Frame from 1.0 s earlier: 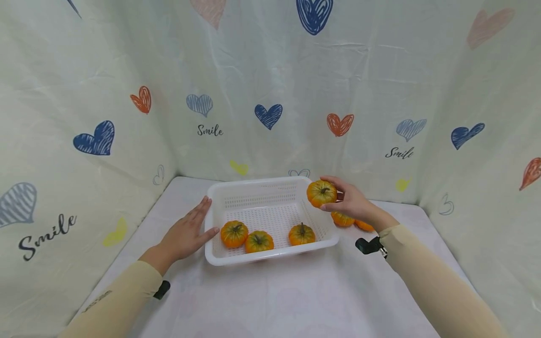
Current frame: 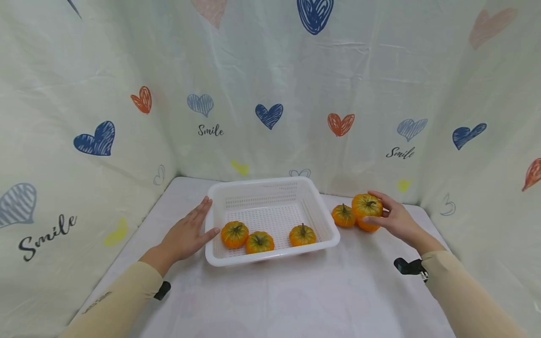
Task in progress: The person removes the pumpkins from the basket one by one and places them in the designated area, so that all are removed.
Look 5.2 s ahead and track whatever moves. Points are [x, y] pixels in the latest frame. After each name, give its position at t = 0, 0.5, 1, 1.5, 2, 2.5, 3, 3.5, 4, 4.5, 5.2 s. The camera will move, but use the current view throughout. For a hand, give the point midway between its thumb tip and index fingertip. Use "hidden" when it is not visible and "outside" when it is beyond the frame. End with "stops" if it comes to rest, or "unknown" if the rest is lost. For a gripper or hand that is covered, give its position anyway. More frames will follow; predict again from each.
small orange pumpkin: [367, 207] [386, 208] [391, 211] [396, 213] [399, 218] [398, 222] [394, 223] stops
right hand: [366, 205] [386, 207] [390, 210] [396, 212] [399, 217] [399, 222] stops

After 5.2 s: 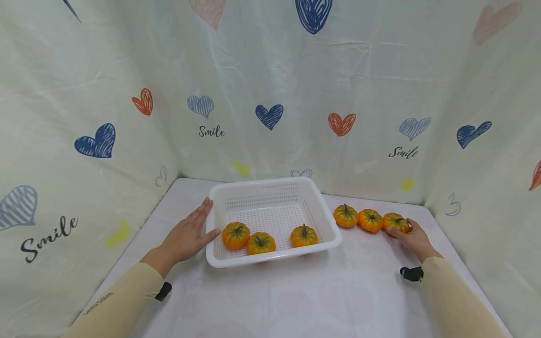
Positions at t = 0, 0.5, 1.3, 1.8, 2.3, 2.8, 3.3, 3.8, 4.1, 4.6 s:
small orange pumpkin: [303, 237] [303, 237] [303, 237] [303, 237] [303, 237] [303, 236] [294, 236] [281, 230] stops
right hand: [401, 225] [408, 225] [355, 179] [308, 198] [297, 218] [291, 228] [282, 224] [272, 219] [275, 215] [274, 220]

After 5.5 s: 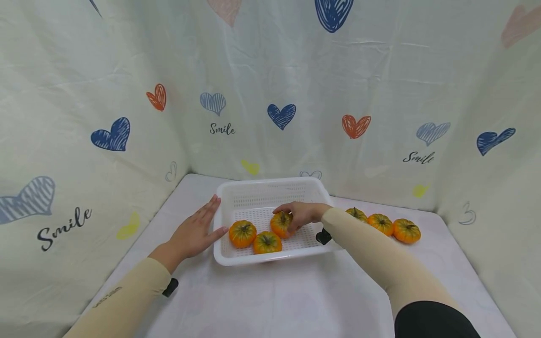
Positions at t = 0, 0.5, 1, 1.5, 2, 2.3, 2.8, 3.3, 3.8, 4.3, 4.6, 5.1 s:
small orange pumpkin: [283, 224] [281, 223] [281, 218] [288, 195] [327, 174] [345, 183] [365, 204] [369, 224] [366, 238] [366, 243] stops
right hand: [276, 226] [274, 226] [273, 220] [282, 195] [322, 174] [342, 182] [361, 204] [366, 223] [363, 238] [361, 241] [361, 245] [363, 245]

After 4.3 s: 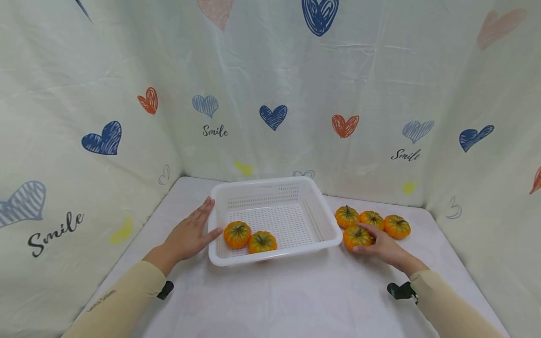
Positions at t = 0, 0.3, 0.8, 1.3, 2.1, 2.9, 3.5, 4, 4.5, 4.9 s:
right hand: [353, 237] [353, 241] [355, 242] [356, 240] [358, 241] [365, 237] [364, 203] [317, 182] [281, 183] [263, 200]

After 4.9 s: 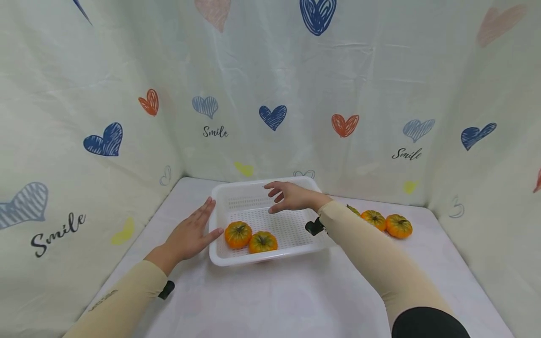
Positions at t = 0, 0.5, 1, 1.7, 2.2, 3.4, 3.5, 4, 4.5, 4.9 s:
small orange pumpkin: [263, 243] [263, 243] [263, 241] [265, 235] [264, 231] [267, 214] [267, 211] [271, 197] [290, 186] [309, 188]
right hand: [264, 201] [257, 223] [259, 235] [261, 229] [260, 232] [262, 217] [263, 214] [266, 198] [286, 186] [305, 188]

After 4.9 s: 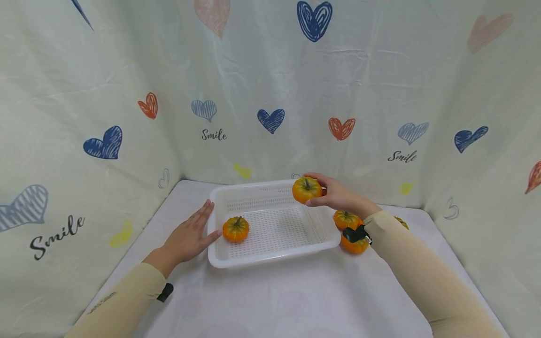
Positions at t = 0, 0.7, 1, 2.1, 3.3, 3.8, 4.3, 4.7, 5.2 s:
small orange pumpkin: [307, 190] [346, 200] [358, 211] [384, 236] [383, 246] stops
right hand: [303, 190] [344, 200] [357, 210] [385, 237] [385, 247] stops

